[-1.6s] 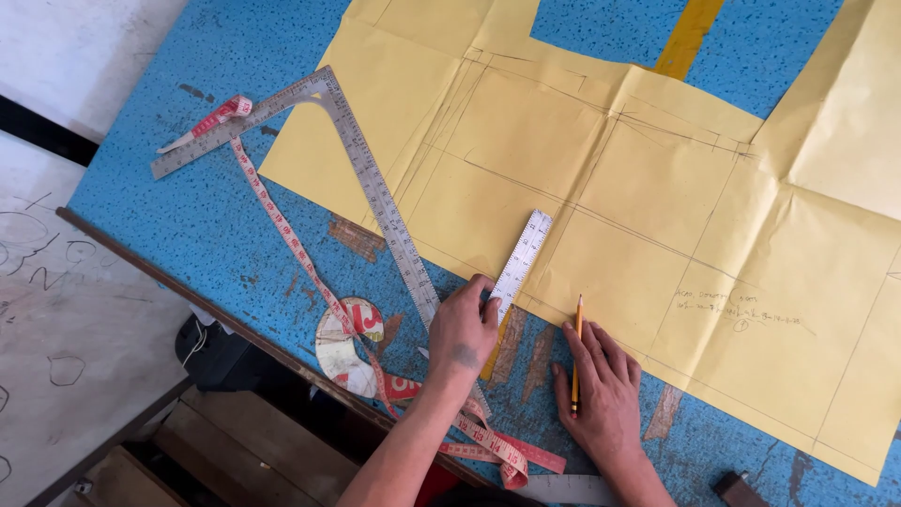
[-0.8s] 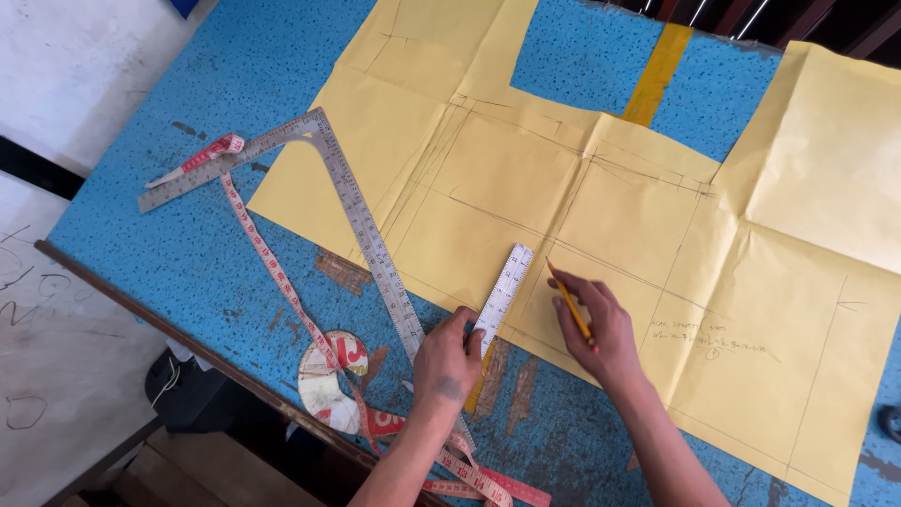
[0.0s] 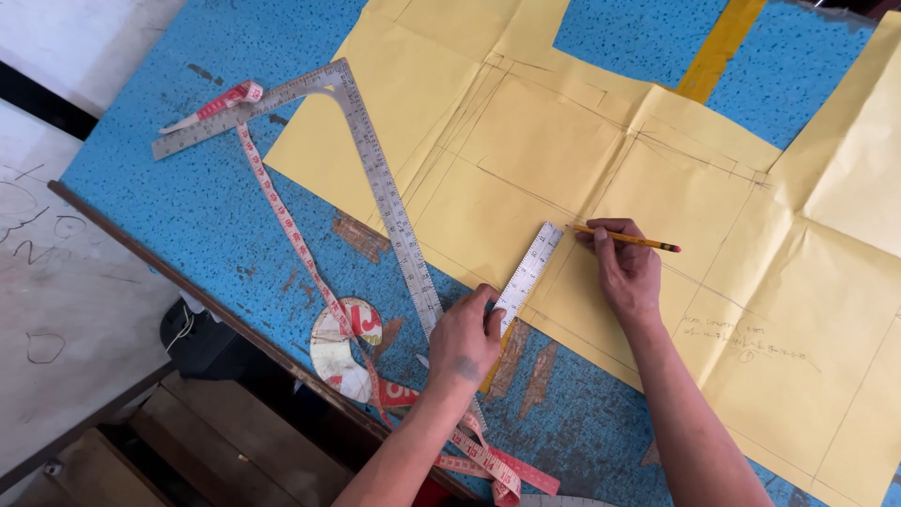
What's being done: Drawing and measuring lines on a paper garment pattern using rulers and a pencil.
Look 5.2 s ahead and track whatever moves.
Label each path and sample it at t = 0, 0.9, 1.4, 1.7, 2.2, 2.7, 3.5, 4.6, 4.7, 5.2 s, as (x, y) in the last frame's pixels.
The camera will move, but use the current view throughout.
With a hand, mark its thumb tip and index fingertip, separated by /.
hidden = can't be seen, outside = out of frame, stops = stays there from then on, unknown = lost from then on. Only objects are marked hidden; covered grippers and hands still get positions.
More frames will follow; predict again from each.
short straight steel ruler: (510, 303) (509, 298) (510, 297) (511, 296) (513, 295) (512, 297) (510, 299) (510, 298) (510, 299) (453, 294)
yellow pencil: (624, 238) (619, 240) (631, 226) (629, 234) (626, 234) (625, 235) (623, 234) (620, 238) (614, 242) (615, 303)
left hand: (501, 312)/(500, 303) (499, 312)/(499, 304) (500, 307)/(501, 299) (501, 304)/(502, 294) (504, 303)/(504, 294) (502, 307)/(501, 296) (502, 307)/(502, 297) (502, 307)/(503, 298) (503, 307)/(503, 297) (453, 287)/(452, 283)
right hand: (600, 228)/(588, 224) (594, 234)/(581, 236) (607, 222)/(594, 224) (606, 224)/(592, 227) (607, 225)/(591, 226) (604, 226)/(589, 228) (602, 229)/(589, 228) (597, 232)/(584, 233) (590, 234)/(581, 235) (592, 289)/(583, 283)

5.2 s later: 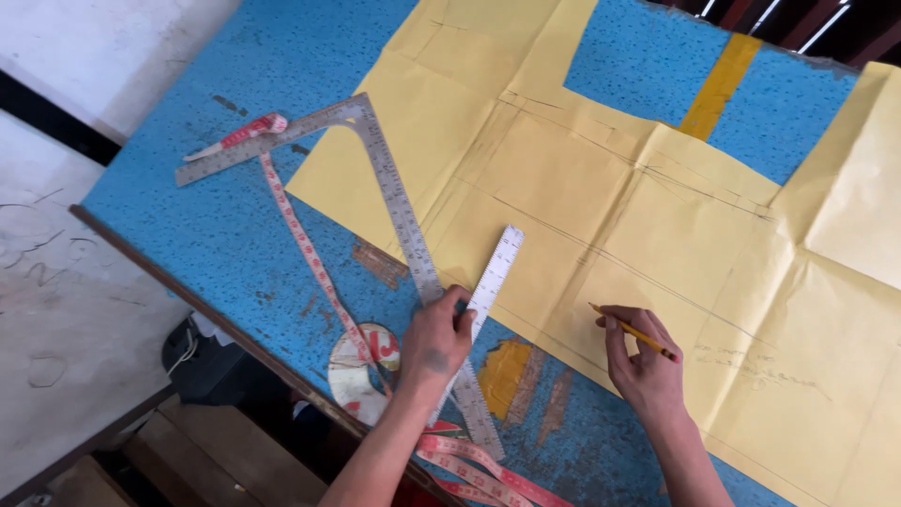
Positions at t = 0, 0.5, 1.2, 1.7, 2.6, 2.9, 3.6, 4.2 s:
short straight steel ruler: (472, 321) (408, 291) (415, 289) (417, 287) (421, 287) (421, 285) (514, 341) (471, 320)
yellow pencil: (632, 331) (461, 330) (501, 271) (502, 247) (512, 240) (515, 237) (651, 286) (650, 289)
L-shaped metal square ruler: (391, 184) (384, 181) (362, 178) stops
left hand: (471, 314)/(470, 310) (409, 284)/(411, 279) (411, 287)/(415, 281) (413, 287)/(416, 278) (416, 287)/(419, 282) (416, 286)/(418, 282) (517, 336)/(518, 331) (473, 314)/(476, 306)
right hand: (609, 318)/(600, 312) (445, 323)/(438, 300) (486, 261)/(480, 247) (487, 237)/(481, 223) (491, 230)/(484, 221) (495, 228)/(490, 218) (639, 270)/(634, 255) (639, 272)/(634, 257)

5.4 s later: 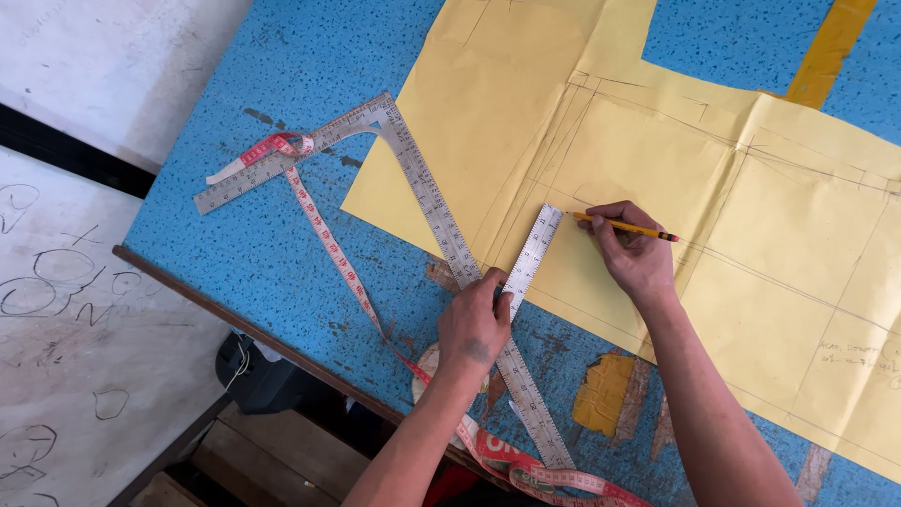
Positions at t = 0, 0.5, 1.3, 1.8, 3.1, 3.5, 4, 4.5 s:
short straight steel ruler: (511, 296) (512, 296) (586, 319) (782, 323) outside (721, 327) (713, 421) (719, 422)
yellow pencil: (622, 227) (618, 223) (829, 415) outside (785, 387) (797, 367) (885, 469) outside
left hand: (507, 295)/(507, 284) (507, 295)/(508, 283) (586, 316)/(589, 309) (799, 319)/(802, 320) outside (731, 321)/(728, 309) (713, 410)/(713, 404) (722, 416)/(710, 401)
right hand: (590, 221)/(581, 214) (588, 218)/(579, 215) (813, 404)/(820, 374) outside (778, 370)/(791, 341) (794, 361)/(799, 335) (871, 455)/(853, 420) (861, 376)/(847, 361)

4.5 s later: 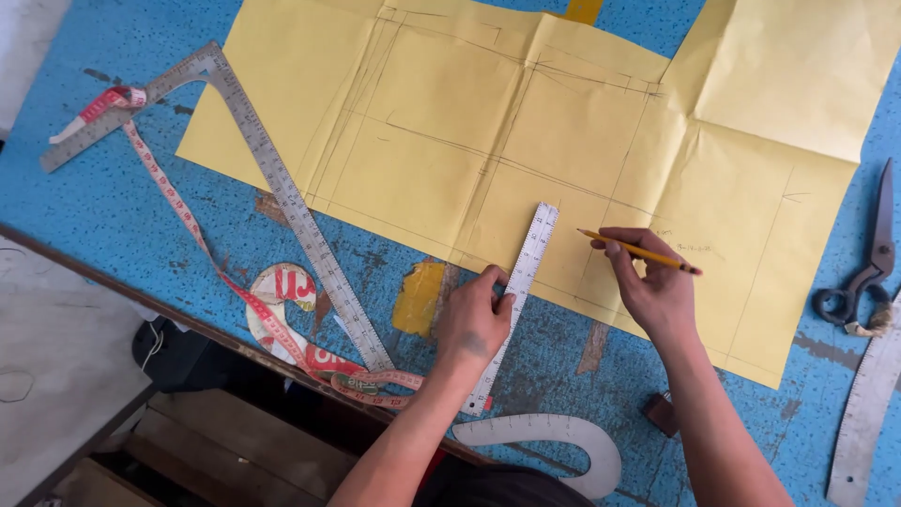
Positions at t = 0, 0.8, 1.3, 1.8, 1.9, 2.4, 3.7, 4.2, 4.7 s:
short straight steel ruler: (512, 306) (519, 301) (518, 302) (518, 301) (518, 301) (518, 302) (481, 203) (483, 190) (484, 188)
yellow pencil: (639, 252) (629, 211) (620, 208) (620, 210) (621, 211) (619, 211) (609, 203) (602, 206) (600, 207)
left hand: (512, 299)/(508, 289) (519, 297)/(515, 291) (517, 295)/(514, 288) (517, 295)/(514, 287) (518, 295)/(514, 286) (519, 294)/(517, 286) (499, 216)/(446, 179) (503, 200)/(444, 167) (503, 199)/(444, 165)
right hand: (607, 243)/(597, 232) (601, 205)/(590, 202) (595, 204)/(584, 200) (595, 204)/(584, 201) (595, 204)/(584, 200) (589, 207)/(579, 203) (583, 204)/(576, 205) stops

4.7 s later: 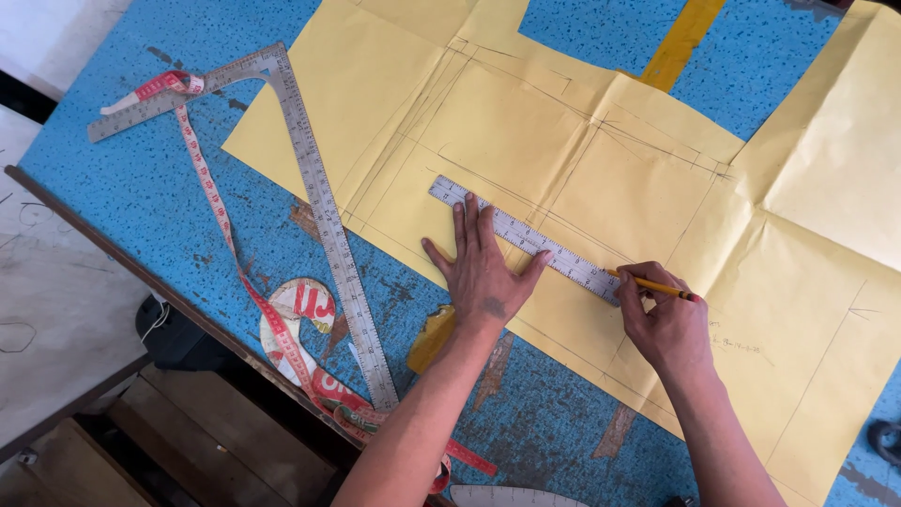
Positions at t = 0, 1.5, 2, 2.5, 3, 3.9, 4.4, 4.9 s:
short straight steel ruler: (528, 241) (530, 240) (527, 237) (524, 235) (529, 239) (542, 247) (552, 249) (553, 250)
yellow pencil: (648, 283) (677, 260) (601, 258) (577, 241) (618, 274) (574, 231) (576, 222) (622, 260)
left hand: (547, 256)/(490, 209) (551, 256)/(494, 207) (553, 256)/(495, 209) (553, 255)/(495, 210) (551, 255)/(493, 209) (571, 259)/(510, 212) (580, 264)/(518, 216) (580, 265)/(519, 218)
right hand: (627, 279)/(621, 279) (652, 246)/(635, 233) (575, 254)/(569, 241) (557, 241)/(549, 231) (601, 271)/(589, 254) (554, 226)/(543, 219) (561, 222)/(545, 217) (605, 259)/(596, 256)

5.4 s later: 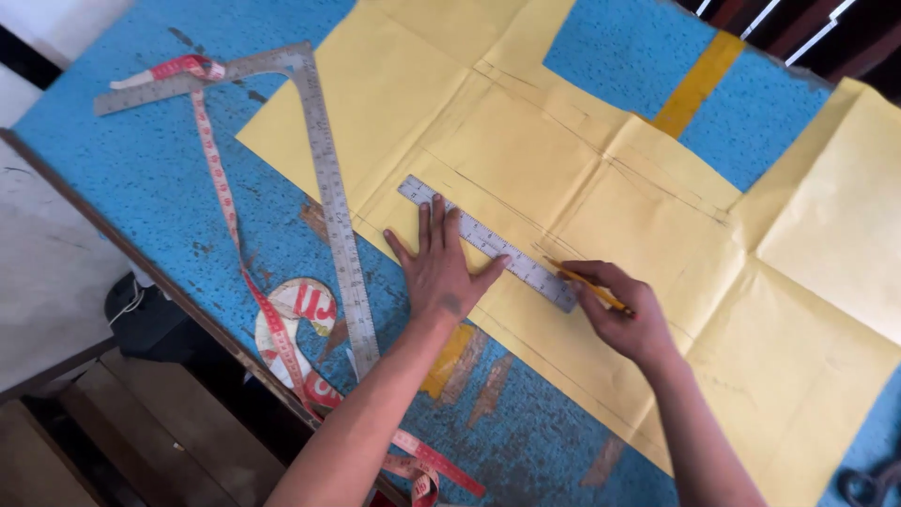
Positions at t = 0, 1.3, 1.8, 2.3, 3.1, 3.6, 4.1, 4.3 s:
short straight steel ruler: (489, 244) (476, 235) (478, 237) (478, 237) (469, 220) (459, 208) stops
yellow pencil: (591, 286) (482, 196) (472, 190) (487, 194) stops
left hand: (507, 261)/(459, 209) (491, 250)/(448, 202) (493, 252)/(443, 198) (492, 252)/(442, 199) (480, 237)/(426, 184) (475, 223)/(415, 171) stops
right hand: (574, 284)/(563, 263) (467, 193)/(455, 181) (455, 188)/(443, 177) (471, 186)/(459, 178) stops

